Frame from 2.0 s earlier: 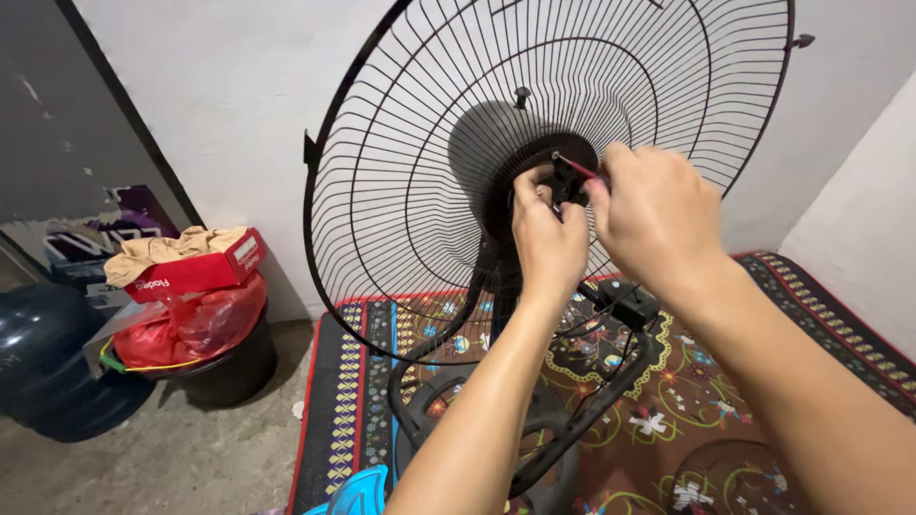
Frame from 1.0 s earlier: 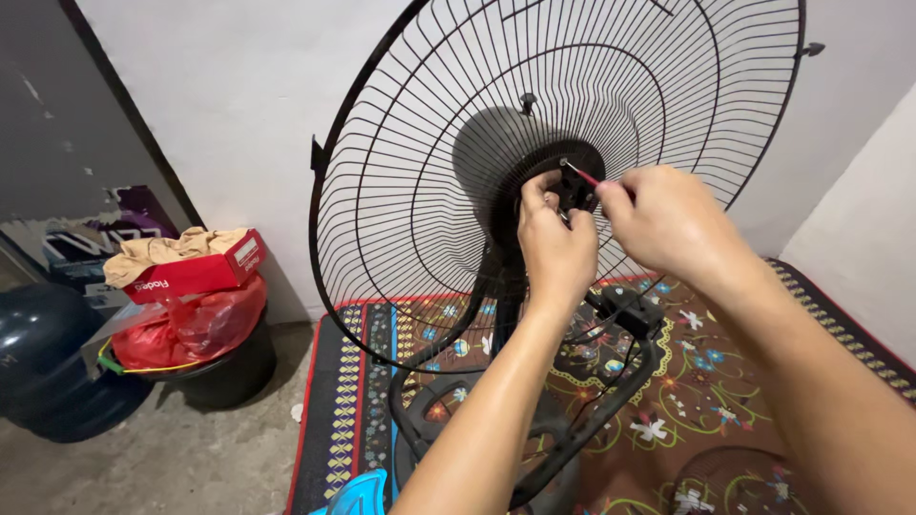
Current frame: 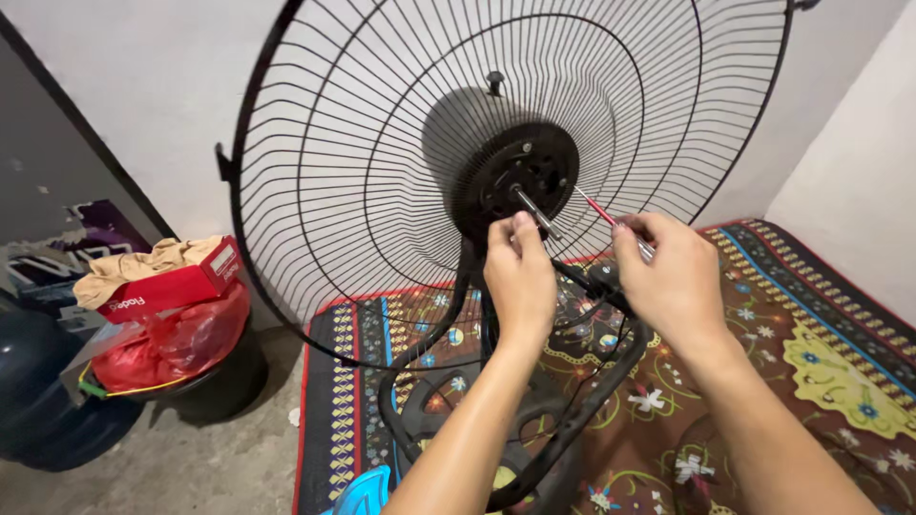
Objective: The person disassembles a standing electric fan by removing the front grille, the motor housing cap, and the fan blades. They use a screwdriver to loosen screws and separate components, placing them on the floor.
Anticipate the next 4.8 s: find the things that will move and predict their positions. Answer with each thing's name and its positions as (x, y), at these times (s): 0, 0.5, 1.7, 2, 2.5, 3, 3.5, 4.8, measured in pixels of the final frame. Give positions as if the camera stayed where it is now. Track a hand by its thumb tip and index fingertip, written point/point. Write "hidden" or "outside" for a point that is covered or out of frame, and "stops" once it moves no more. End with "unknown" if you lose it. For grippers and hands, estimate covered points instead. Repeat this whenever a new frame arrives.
red screwdriver with clear handle: (613, 222) (598, 215) (594, 209) (593, 206) (584, 201) stops
small silver screw: (578, 190) (560, 181) (571, 183) (566, 182) (564, 179) (559, 179) (559, 184) (565, 184)
left hand: (521, 211)/(529, 229) (535, 213)/(560, 224) (554, 212)/(554, 239) (553, 212)/(555, 240) (552, 207)/(558, 236) (546, 207)/(554, 235) stops
right hand: (618, 228)/(623, 221) (605, 226)/(611, 214) (597, 226)/(612, 242) (603, 207)/(587, 237) (599, 197)/(593, 232) (584, 201)/(608, 228) (596, 217)/(610, 224) (589, 216)/(609, 229)

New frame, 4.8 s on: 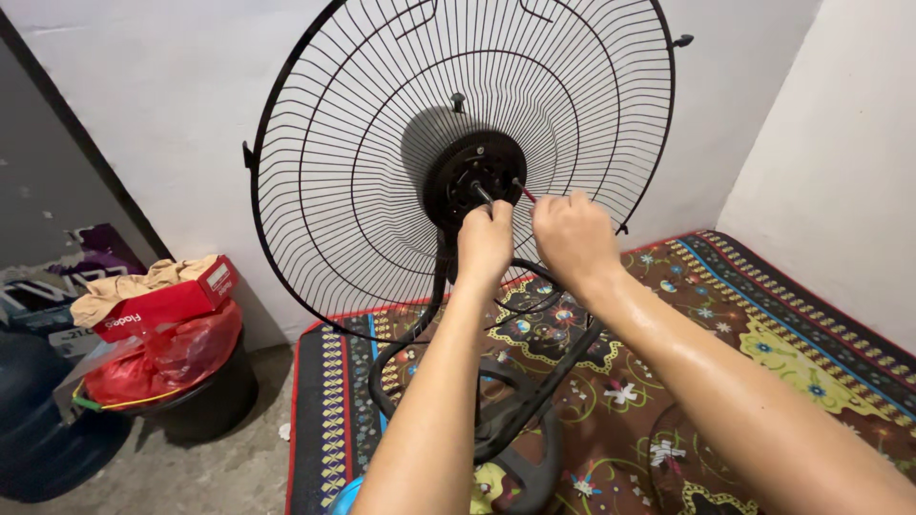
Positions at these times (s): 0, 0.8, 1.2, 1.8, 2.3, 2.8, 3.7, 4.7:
left hand: (502, 197)/(508, 219) (496, 196)/(505, 219) (499, 195)/(508, 222) (500, 197)/(507, 225) (498, 165)/(474, 174) (477, 141)/(476, 155) (475, 216)/(485, 217) (504, 182)/(505, 209)

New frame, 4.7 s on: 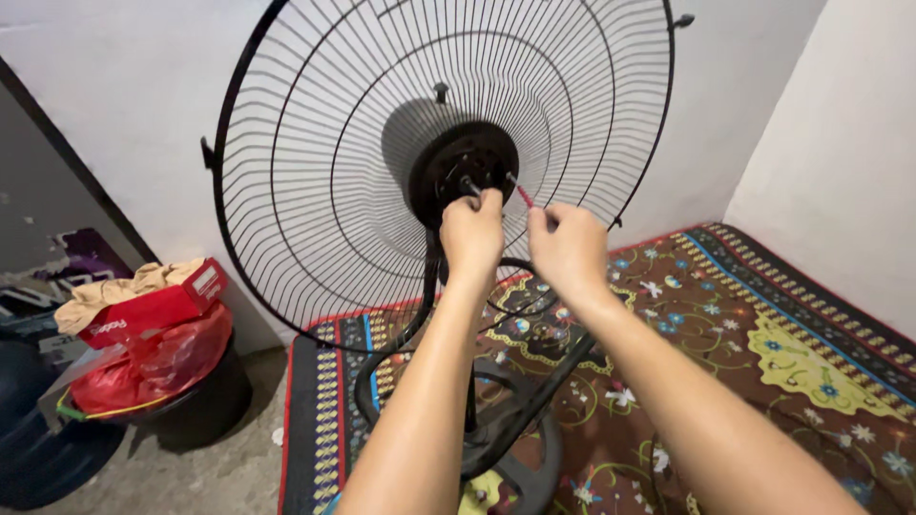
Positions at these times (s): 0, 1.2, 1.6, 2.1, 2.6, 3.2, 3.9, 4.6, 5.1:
red screwdriver with clear handle: (527, 199) (518, 200) (518, 202) (520, 196) (520, 200) (518, 199) (541, 181) (499, 200) (624, 188)
left hand: (492, 189)/(494, 218) (474, 198)/(483, 223) (472, 203)/(479, 230) (469, 203)/(483, 223) (470, 197)/(480, 220) (471, 198)/(482, 223) (473, 202)/(480, 233) (481, 201)/(485, 225) (438, 222)/(445, 246)
right hand: (532, 207)/(542, 221) (524, 207)/(518, 232) (521, 212)/(533, 228) (522, 207)/(534, 213) (532, 208)/(520, 228) (528, 205)/(537, 226) (552, 185)/(550, 171) (516, 200)/(503, 180) (606, 197)/(644, 184)

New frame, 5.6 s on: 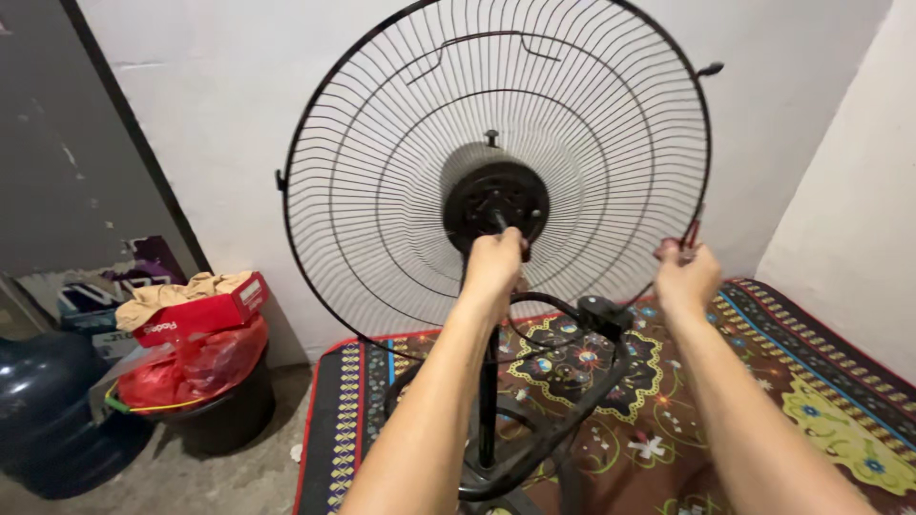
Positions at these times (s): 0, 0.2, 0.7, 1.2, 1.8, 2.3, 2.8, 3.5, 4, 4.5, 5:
red screwdriver with clear handle: (690, 237) (678, 250) (576, 246) (539, 232) (534, 224) (557, 245) (581, 242) (574, 242) (572, 240) (573, 231) (580, 226)
small silver screw: hidden hidden hidden hidden hidden (536, 222) (552, 213) stops
left hand: (515, 229)/(527, 251) (524, 228)/(532, 249) (524, 228)/(537, 250) (525, 229)/(539, 254) (532, 230)/(542, 254) (526, 233)/(542, 255) (527, 235)/(541, 254) (528, 234)/(543, 256) (530, 233)/(545, 254) (537, 231)/(551, 253) (537, 232)/(552, 252)
right hand: (667, 243)/(668, 250) (653, 258)/(649, 267) (579, 253)/(585, 248) (554, 230)/(548, 210) (552, 215)/(553, 201) (572, 252)/(577, 250) (593, 251)/(598, 259) (585, 249)/(594, 253) (582, 248)/(591, 259) (570, 237)/(589, 237) (585, 237)/(594, 231)

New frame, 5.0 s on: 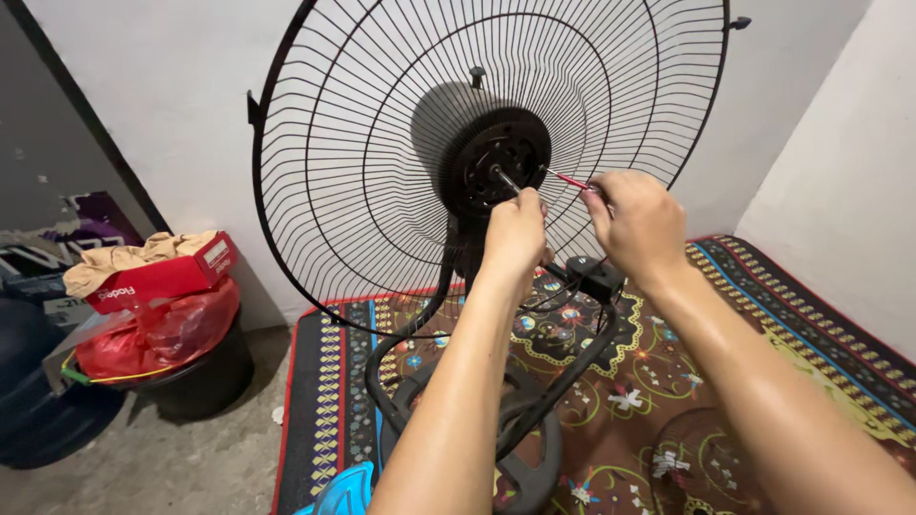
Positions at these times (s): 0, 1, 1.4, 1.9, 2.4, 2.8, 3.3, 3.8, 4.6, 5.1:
red screwdriver with clear handle: (580, 185) (623, 243) (601, 329) (542, 275) (518, 222) stops
black standing fan with wire rear grille: (494, 164) (503, 160) (502, 151) (502, 151) (495, 152) (495, 148) (501, 148) (501, 144) (506, 151) (504, 153)
small silver screw: (542, 167) hidden hidden (523, 248) (502, 202) stops
left hand: (531, 191)/(547, 214) (532, 180)/(542, 216) (495, 324)/(514, 345) (469, 284)/(490, 295) (382, 302)/(392, 321) (404, 304)/(404, 326) (423, 312)/(430, 331) (427, 316)/(436, 334) (414, 311)/(419, 334) (416, 313)/(422, 332)
right hand: (586, 196)/(595, 190) (618, 257)/(623, 260) (596, 346)/(598, 357) (555, 295)/(550, 294) (528, 234)/(533, 248) (524, 234)/(532, 249) (530, 233)/(540, 251) (529, 232)/(533, 245) (530, 237)/(534, 243) (526, 230)/(534, 239)

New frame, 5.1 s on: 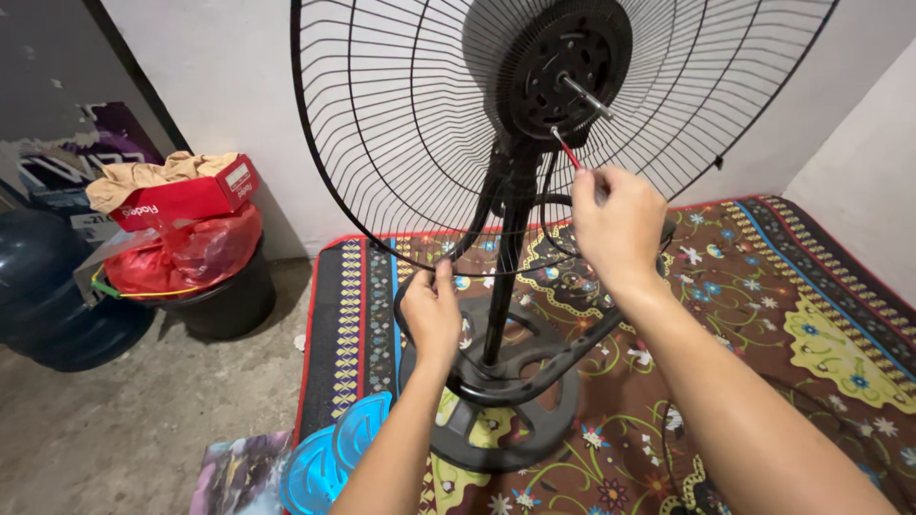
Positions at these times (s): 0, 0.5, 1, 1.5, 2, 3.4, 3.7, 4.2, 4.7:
red screwdriver with clear handle: (572, 157) (575, 150) (568, 144) (577, 145) (575, 144) (580, 154) (571, 148) (578, 150) (593, 169)
left hand: (443, 260)/(448, 281) (446, 262)/(449, 283) (441, 259)/(448, 280) (436, 254)/(441, 283) (437, 254)/(443, 282) (444, 248)/(458, 249) (441, 247)/(454, 249) (446, 250)/(458, 247) (450, 253)/(464, 250)
right hand: (582, 170)/(589, 182) (584, 165)/(604, 178) (579, 163)/(590, 165) (589, 156)/(603, 179) (585, 160)/(599, 179) (587, 160)/(604, 166) (583, 160)/(601, 170) (593, 163)/(606, 165) (603, 193)/(622, 178)

